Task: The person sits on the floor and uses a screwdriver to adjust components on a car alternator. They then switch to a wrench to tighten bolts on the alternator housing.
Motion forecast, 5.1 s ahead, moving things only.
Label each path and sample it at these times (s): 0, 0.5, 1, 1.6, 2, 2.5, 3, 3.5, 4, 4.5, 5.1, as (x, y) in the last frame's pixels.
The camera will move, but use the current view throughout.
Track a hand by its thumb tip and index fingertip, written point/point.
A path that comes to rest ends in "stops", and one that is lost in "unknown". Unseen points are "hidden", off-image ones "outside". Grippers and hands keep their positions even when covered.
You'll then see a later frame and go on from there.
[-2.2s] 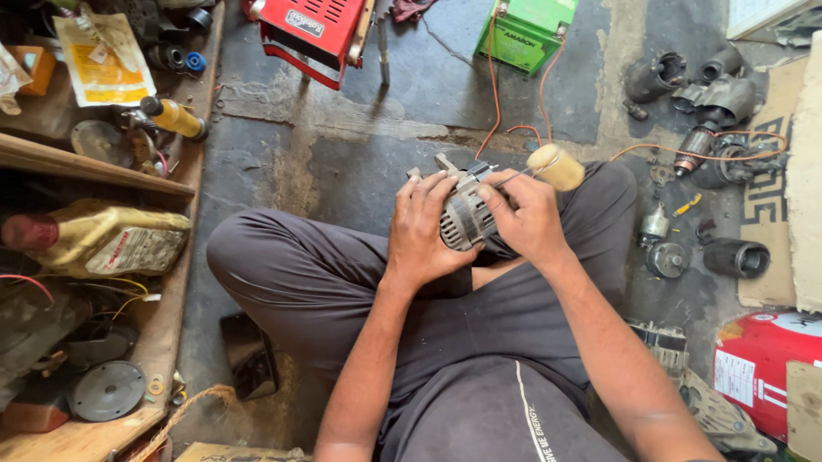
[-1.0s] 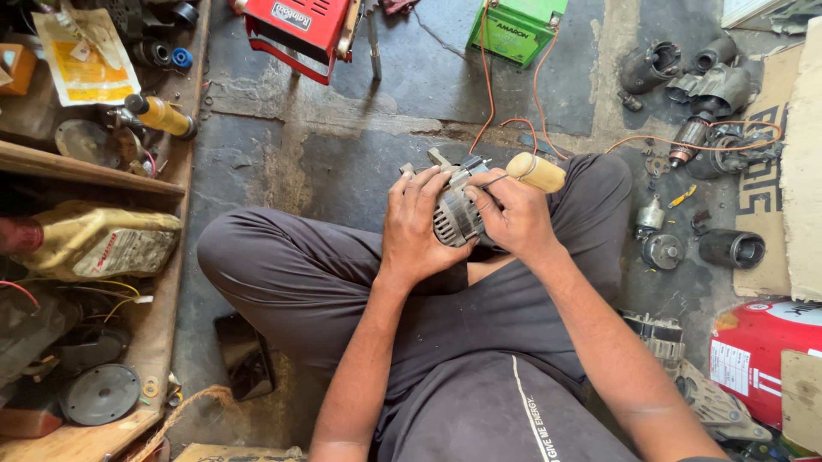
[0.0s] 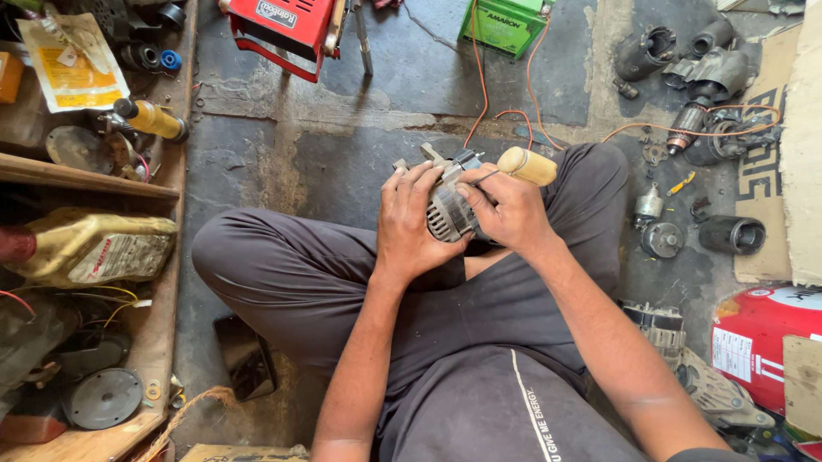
gray metal car alternator: (452, 201) (453, 201) (454, 200) (456, 204) (461, 196) (465, 194) (458, 189) (460, 204) (464, 168) (449, 180) (451, 187)
screwdriver with cream handle: (511, 162) (511, 164) (514, 160) (510, 163) (613, 223) (597, 219) (572, 229) (543, 204) (545, 165) (523, 134) (491, 108)
left hand: (467, 230)/(438, 167) (465, 231)/(439, 168) (467, 232)/(440, 167) (469, 231)/(441, 166) (469, 231)/(441, 166) (476, 232)/(436, 168) (437, 208)/(402, 163) (419, 190)/(405, 161) (472, 196)/(411, 104) (466, 228)/(426, 190) (471, 224)/(450, 217)
right hand: (462, 188)/(462, 182) (462, 187)/(464, 179) (465, 187)/(467, 180) (465, 186)/(468, 178) (556, 210)/(550, 199) (539, 219)/(529, 209) (532, 195)/(531, 173) (510, 177)/(497, 166) (538, 151)/(530, 133) (488, 112)/(480, 100) (450, 100)/(434, 99)

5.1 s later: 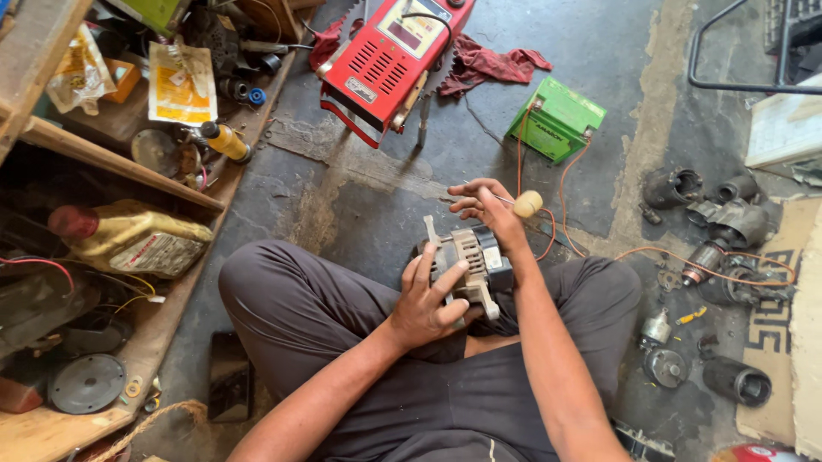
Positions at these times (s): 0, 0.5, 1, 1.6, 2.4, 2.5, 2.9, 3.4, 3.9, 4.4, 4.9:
gray metal car alternator: (467, 268) (470, 262) (466, 257) (463, 256) (452, 260) (454, 262) stops
screwdriver with cream handle: (520, 205) (586, 272) (537, 279) (541, 257) (515, 238) stops
left hand: (479, 309)/(461, 299) (442, 222)/(446, 217) (434, 225)/(441, 220) (441, 207)/(454, 216) (429, 217)/(457, 216) (432, 223)/(457, 221) stops
right hand: (484, 190)/(470, 185) (545, 243)/(542, 227) (500, 266)/(506, 256) (485, 247)/(488, 240) (467, 238)/(470, 232) (470, 237)/(472, 231) (471, 241)/(472, 234) (470, 243)/(473, 237) stops

